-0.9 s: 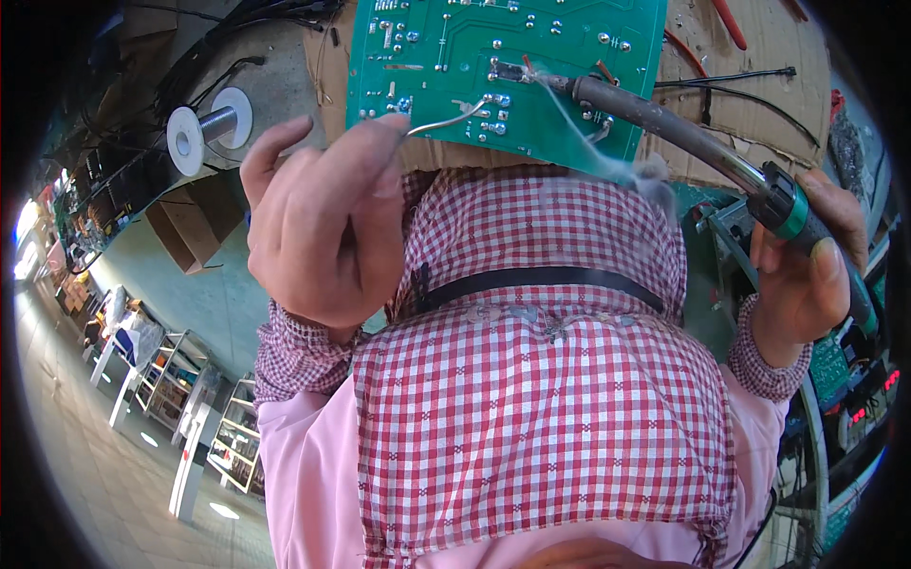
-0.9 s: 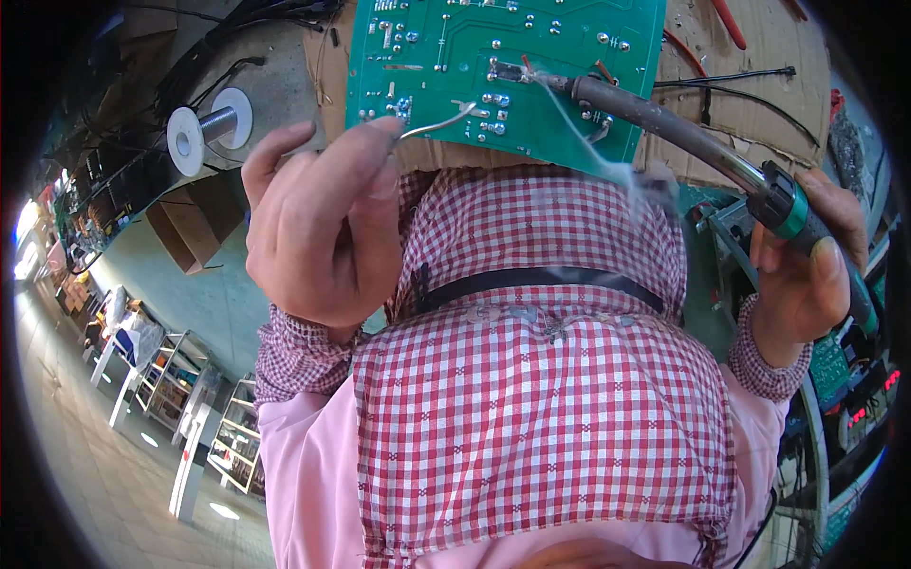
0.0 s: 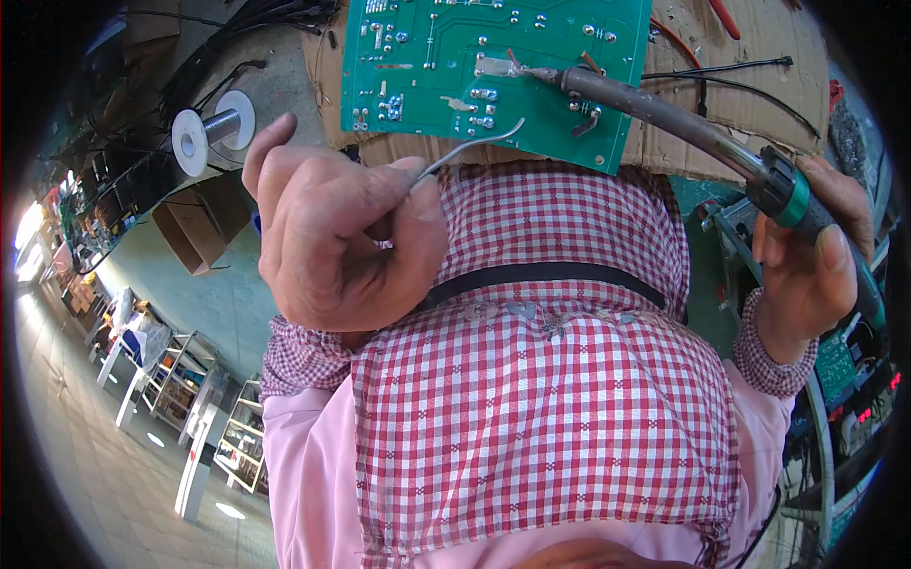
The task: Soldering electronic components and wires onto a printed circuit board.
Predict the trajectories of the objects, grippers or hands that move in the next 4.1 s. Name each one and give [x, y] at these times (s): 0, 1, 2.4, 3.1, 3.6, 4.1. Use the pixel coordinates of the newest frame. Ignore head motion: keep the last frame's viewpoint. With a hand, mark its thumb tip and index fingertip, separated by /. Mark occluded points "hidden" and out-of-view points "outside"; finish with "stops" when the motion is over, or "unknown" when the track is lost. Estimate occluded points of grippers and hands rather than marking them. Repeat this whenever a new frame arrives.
soldering iron with green handle: [719, 147] [747, 157] [752, 147] [749, 122] [754, 138] [773, 148]
silver solder wire: [467, 145] [566, 91] [446, 77] [167, 180] hidden hidden
green printed circuit board: [492, 68] [491, 63] [508, 44] stops
left hand: [412, 176]/[396, 173] [526, 124]/[520, 111] [393, 140]/[384, 107] [163, 209]/[158, 201] [190, 133]/[184, 129] [197, 101]/[180, 92]
right hand: [831, 237]/[792, 145] [842, 240]/[805, 158] [841, 209]/[800, 138] [840, 197]/[809, 135] [842, 203]/[802, 136] [856, 218]/[818, 145]

